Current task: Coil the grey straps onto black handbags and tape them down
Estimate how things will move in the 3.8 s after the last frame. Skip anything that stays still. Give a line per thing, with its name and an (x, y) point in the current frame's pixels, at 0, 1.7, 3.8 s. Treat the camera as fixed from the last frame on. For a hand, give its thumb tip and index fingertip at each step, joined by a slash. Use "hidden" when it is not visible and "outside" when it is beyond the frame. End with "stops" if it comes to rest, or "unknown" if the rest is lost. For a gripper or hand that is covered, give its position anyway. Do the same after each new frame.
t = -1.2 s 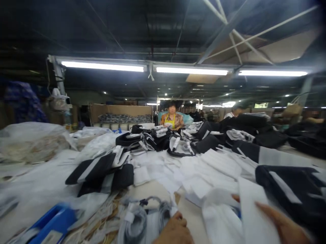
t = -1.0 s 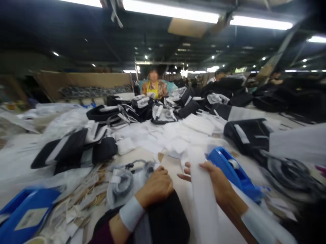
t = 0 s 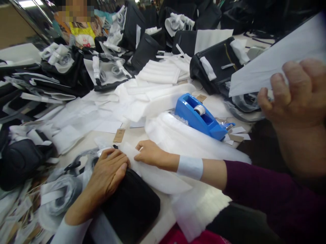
black handbag with coiled grey straps: (120, 210) (108, 218) (126, 182)
right hand: (138, 160)/(136, 156) (125, 176)/(126, 176) (153, 158)/(153, 160)

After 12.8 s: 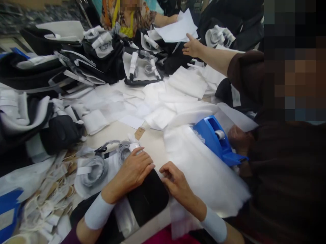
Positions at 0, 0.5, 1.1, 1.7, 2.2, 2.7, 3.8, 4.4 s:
black handbag with coiled grey straps: (130, 200) (133, 216) (124, 225) (120, 223) (120, 206) (138, 207) outside (87, 233)
left hand: (153, 165)/(155, 167) (158, 173)/(156, 176) (156, 175)/(155, 177) (72, 211)/(61, 199) unknown
right hand: (164, 179)/(161, 176) (164, 184)/(162, 184) (157, 164)/(153, 152) (129, 166)/(138, 150) (133, 166)/(139, 148) (145, 162)/(149, 146) (77, 213)/(89, 213) (78, 213)/(88, 217)

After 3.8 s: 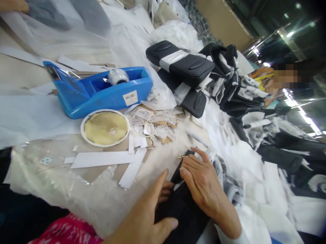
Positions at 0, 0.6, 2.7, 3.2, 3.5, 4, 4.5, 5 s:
black handbag with coiled grey straps: (188, 213) (184, 205) (193, 218) outside outside outside outside outside
white foam strip: hidden hidden outside (256, 163) (211, 188) (149, 222) (150, 213) (147, 216)
left hand: (168, 222)/(168, 171) (173, 223)/(177, 183) outside unknown
right hand: (183, 170)/(183, 182) (183, 170)/(182, 184) (184, 174)/(185, 175) (191, 174)/(191, 186) (191, 172)/(194, 190) (199, 176)/(199, 193) (201, 183)/(199, 199) (178, 169)/(184, 187)

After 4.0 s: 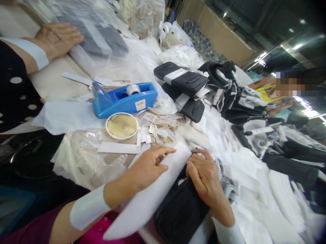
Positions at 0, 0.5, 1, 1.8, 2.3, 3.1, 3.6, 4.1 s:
black handbag with coiled grey straps: (191, 211) (197, 229) (189, 227) (191, 220) (193, 219) (186, 218) (194, 224) (196, 225)
white foam strip: (150, 193) (151, 195) (149, 192) (166, 182) (175, 169) (166, 180) hidden hidden
left hand: (168, 168)/(177, 152) (177, 176)/(185, 161) (137, 182)/(161, 179) (159, 187)/(159, 193) (169, 183)/(162, 185) (168, 202)/(168, 198) (185, 188)/(181, 163) (190, 186)/(178, 161)
right hand: (190, 163)/(190, 177) (191, 167)/(190, 181) (175, 160)/(180, 176) (184, 160)/(184, 178) (186, 161)/(191, 178) (164, 169)/(177, 178) (206, 153)/(195, 165) unknown

